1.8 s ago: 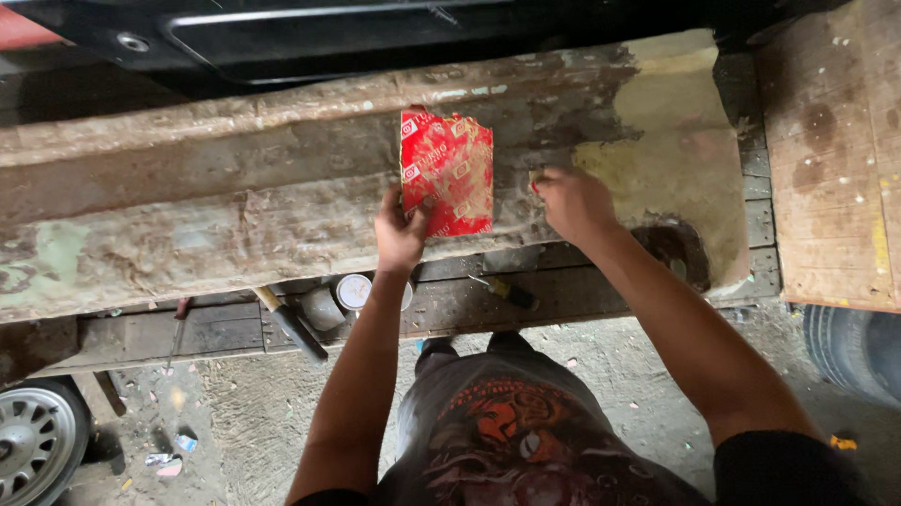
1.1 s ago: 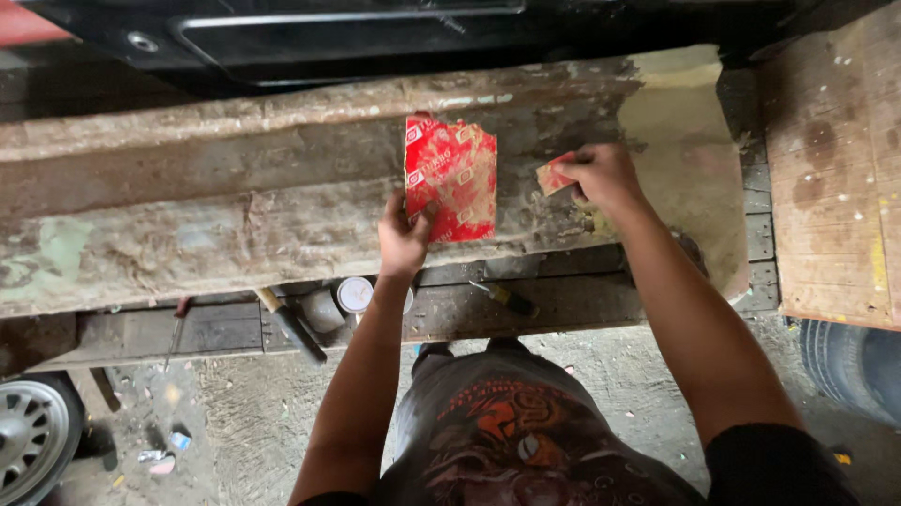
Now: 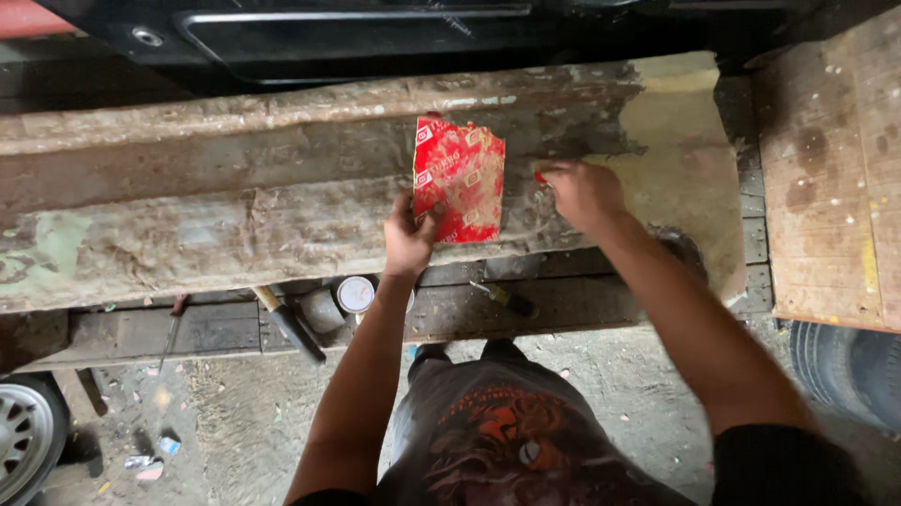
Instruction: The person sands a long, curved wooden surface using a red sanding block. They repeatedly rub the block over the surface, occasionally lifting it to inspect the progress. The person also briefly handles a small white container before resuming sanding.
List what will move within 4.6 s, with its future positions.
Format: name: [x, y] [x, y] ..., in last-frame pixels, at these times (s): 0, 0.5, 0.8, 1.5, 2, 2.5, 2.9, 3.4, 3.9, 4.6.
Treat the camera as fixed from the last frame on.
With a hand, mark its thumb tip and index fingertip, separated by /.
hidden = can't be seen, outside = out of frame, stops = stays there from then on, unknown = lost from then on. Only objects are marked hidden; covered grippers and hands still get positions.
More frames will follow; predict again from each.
large red printed mixing board: [459, 181] [458, 181] [457, 180] [457, 180] [457, 178] [458, 176] [458, 175] [457, 176] [471, 185] [474, 207]
small red putty spreader: [541, 176] [570, 150] [563, 147] [565, 134] [560, 156] [551, 180] [573, 150] [535, 228] [534, 217] [533, 202]
left hand: [437, 208]/[428, 193] [437, 207]/[427, 192] [437, 207]/[428, 195] [437, 208]/[427, 193] [439, 203]/[429, 189] [439, 202]/[430, 187] [439, 201]/[430, 188] [439, 198]/[430, 185] [447, 207]/[440, 194] [447, 215]/[448, 204]
right hand: [555, 184]/[538, 173] [581, 142]/[579, 143] [571, 141]/[578, 130] [579, 140]/[583, 135] [572, 160]/[558, 151] [561, 182]/[559, 178] [580, 151]/[581, 140] [544, 248]/[534, 237] [542, 229]/[533, 213] [539, 192]/[539, 186]

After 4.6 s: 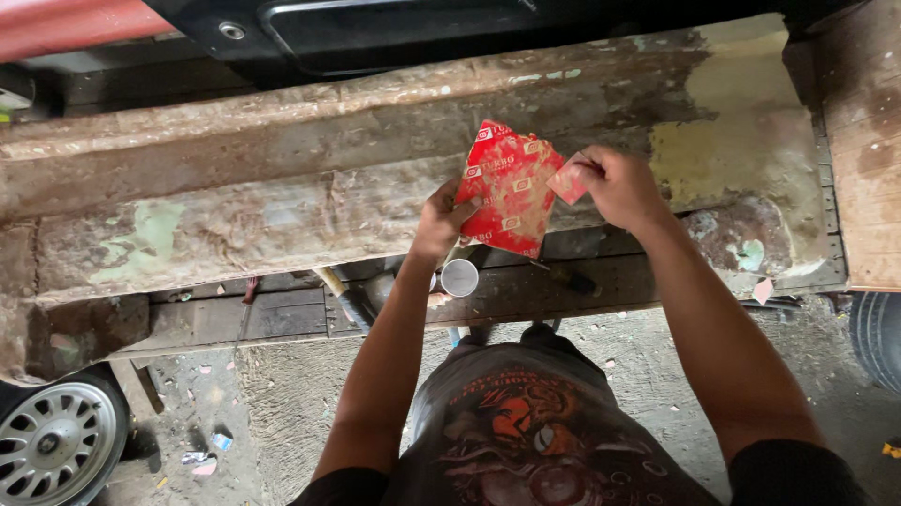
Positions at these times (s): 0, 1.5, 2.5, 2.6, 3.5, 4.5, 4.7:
large red printed mixing board: [507, 190] [510, 176] [468, 211] [466, 229] [474, 267] [489, 252] [489, 252]
small red putty spreader: [569, 183] [541, 181] [528, 235] [528, 250] [506, 274] [465, 265] [442, 264]
small round putty can: [459, 277] [459, 277] [459, 277] [459, 277] [459, 277] [419, 262] [415, 265]
left hand: [480, 198]/[481, 187] [480, 188]/[480, 184] [443, 231]/[444, 223] [444, 253]/[443, 243] [459, 300]/[440, 275] [442, 294]/[424, 248] [438, 294]/[424, 247]
right hand: [574, 171]/[575, 166] [543, 200]/[539, 191] [544, 237]/[541, 233] [541, 247]/[538, 242] [516, 273]/[514, 268] [473, 267]/[476, 257] [453, 268]/[457, 258]

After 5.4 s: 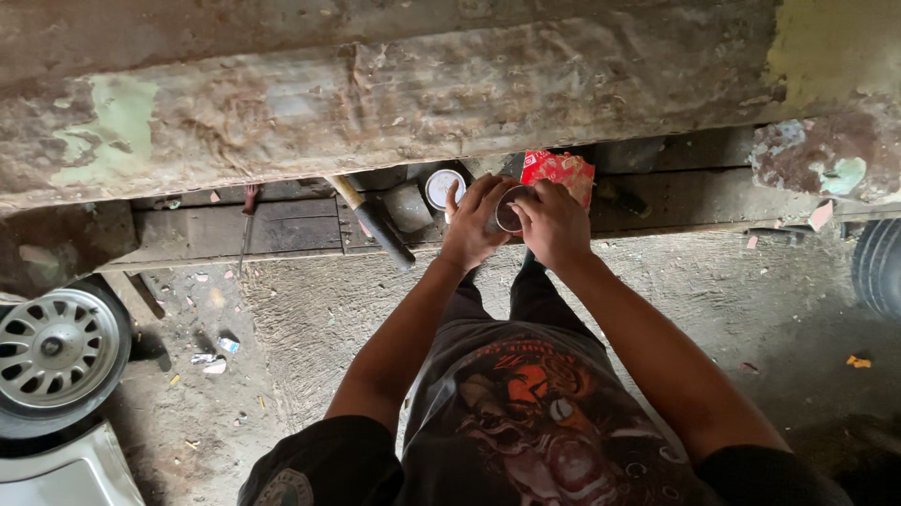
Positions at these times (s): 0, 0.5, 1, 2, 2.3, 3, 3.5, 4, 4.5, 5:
small red putty spreader: [517, 211] [511, 212] [515, 211] [521, 209] [523, 211] [526, 205] [523, 210] [527, 209] [555, 205] [582, 206]
small round putty can: [512, 209] [512, 211] [514, 210] [525, 207] [525, 207] [524, 203] [525, 204] [524, 202] [502, 197] [496, 191]
left hand: [511, 235]/[509, 183] [515, 234]/[513, 185] [520, 236]/[510, 183] [520, 234]/[513, 184] [526, 237]/[509, 183] [524, 231]/[508, 179] [526, 233]/[509, 179] [522, 233]/[508, 179] [509, 227]/[486, 177] [505, 217]/[478, 173]
right hand: [514, 210]/[518, 204] [510, 211]/[515, 207] [513, 201]/[520, 196] [520, 201]/[523, 200] [528, 203]/[529, 202] [528, 204]/[536, 202] [529, 205]/[532, 202] [537, 205]/[542, 203] [563, 213]/[558, 213] [590, 219]/[587, 218]

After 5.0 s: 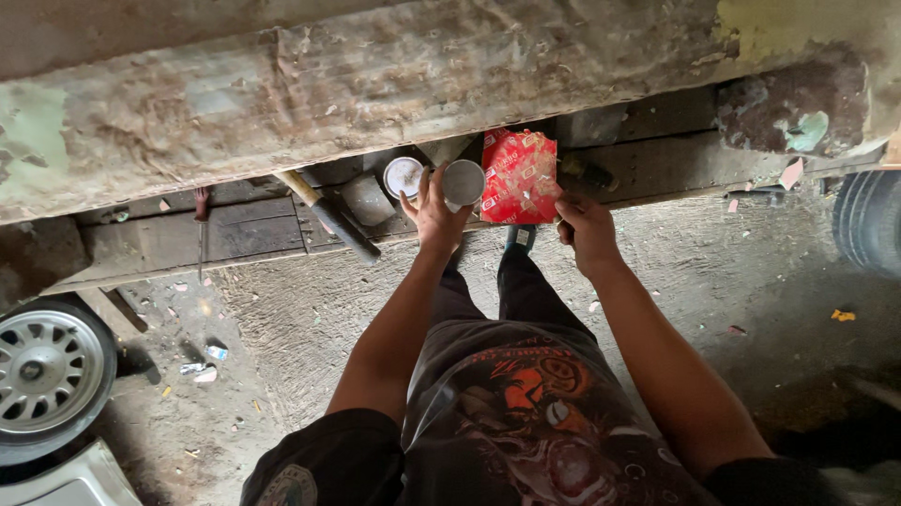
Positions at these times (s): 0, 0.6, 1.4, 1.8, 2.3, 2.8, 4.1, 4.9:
large red printed mixing board: [518, 177] [518, 177] [509, 190] [493, 210] [454, 206] [463, 186] stops
small red putty spreader: [550, 191] [549, 189] [555, 185] [542, 187] [509, 200] [485, 210] [505, 201] [506, 191]
small round putty can: [462, 183] [417, 190] stops
round white can lid: [404, 177] [404, 177] [404, 177] [404, 177] [404, 177] [404, 177] [427, 183] [415, 186]
left hand: [475, 207]/[443, 164] [471, 233]/[455, 217] [488, 222]/[485, 211] [471, 236]/[470, 220] [449, 228]/[433, 211] [382, 213]/[356, 189] [439, 219]/[416, 160] [431, 220]/[395, 160]
right hand: [560, 204]/[557, 203] [557, 200]/[557, 198] [566, 194]/[567, 186] [559, 196]/[556, 189] [520, 207]/[519, 202] [488, 210]/[488, 205] [510, 203]/[510, 199] [515, 204]/[513, 202]

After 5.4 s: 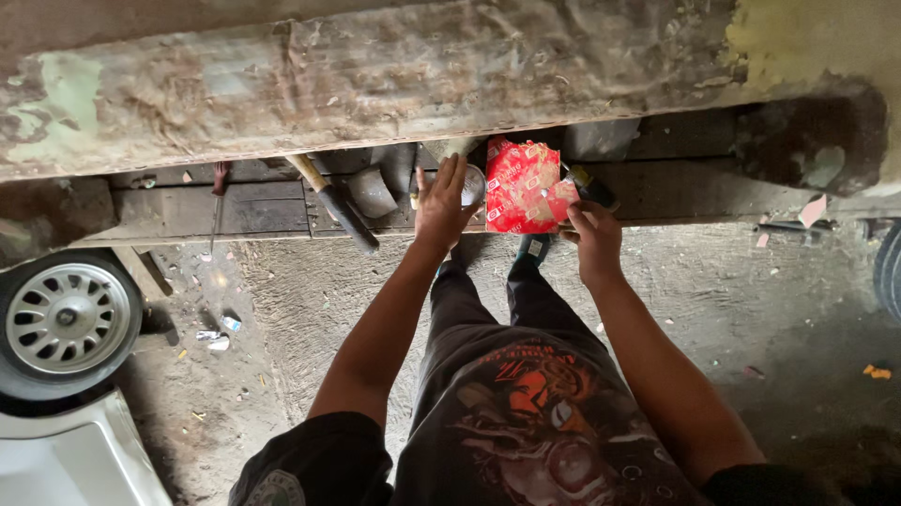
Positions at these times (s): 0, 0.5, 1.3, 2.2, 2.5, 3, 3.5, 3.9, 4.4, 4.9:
large red printed mixing board: [524, 187] [508, 184] [540, 216] [542, 214] [550, 217] [549, 217] [547, 213] [551, 219] [537, 212] [544, 222]
small red putty spreader: [563, 198] [548, 198] [589, 215] [611, 200] [610, 204] [591, 192] [619, 193] [611, 193] [564, 213] [605, 172]
round white can lid: [467, 184] [436, 208] stops
left hand: [482, 206]/[462, 154] [487, 220]/[465, 199] [500, 243]/[508, 204] [504, 222]/[505, 179] [511, 225]/[512, 182] [512, 223]/[511, 181] [513, 222]/[512, 180] [519, 224]/[517, 182] [510, 221]/[510, 185] [511, 226]/[511, 188]
right hand: [572, 208]/[570, 205] [557, 208]/[556, 205] [616, 223]/[621, 214] [632, 208]/[633, 194] [628, 203]/[629, 190] [604, 206]/[596, 203] [633, 194]/[632, 180] [627, 186]/[628, 173] [579, 232]/[567, 221] [619, 160]/[619, 150]

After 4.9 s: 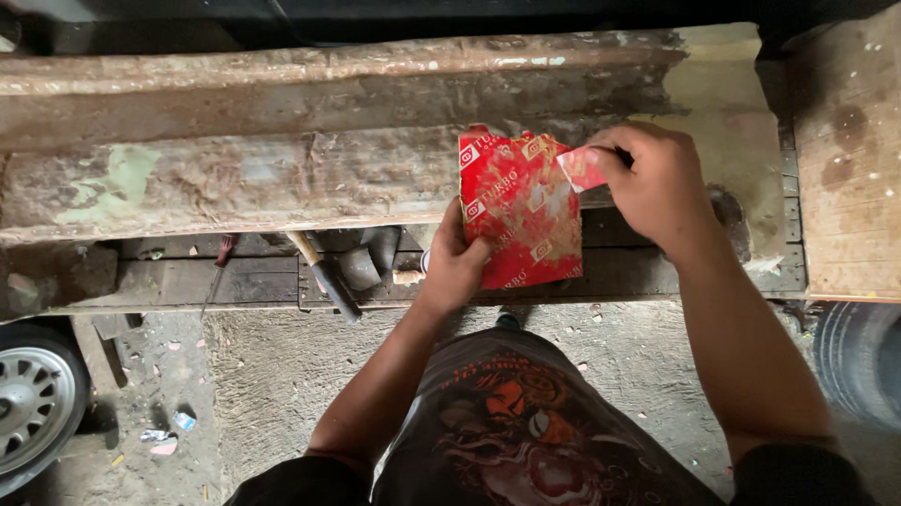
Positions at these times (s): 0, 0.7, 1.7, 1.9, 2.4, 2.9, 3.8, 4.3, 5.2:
large red printed mixing board: [520, 211] [526, 216] [521, 227] [534, 238] [547, 251] [524, 228] [516, 195] stops
small red putty spreader: [581, 167] [575, 200] [552, 266] [610, 211] [611, 187] [572, 200] [600, 164] [576, 177] [555, 217]
left hand: [489, 237]/[488, 197] [494, 239]/[499, 202] [497, 256]/[494, 224] [502, 266]/[501, 228] [505, 267]/[514, 224] [482, 242]/[496, 204] [483, 217]/[487, 180] [491, 222]/[489, 189] [489, 220]/[483, 183]
right hand: [594, 153]/[593, 144] [578, 185]/[578, 176] [564, 269]/[556, 263] [620, 196]/[620, 191] [615, 171]/[618, 157] [571, 190]/[572, 180] [609, 167]/[612, 150] [585, 172]/[584, 160] [567, 213]/[565, 201]

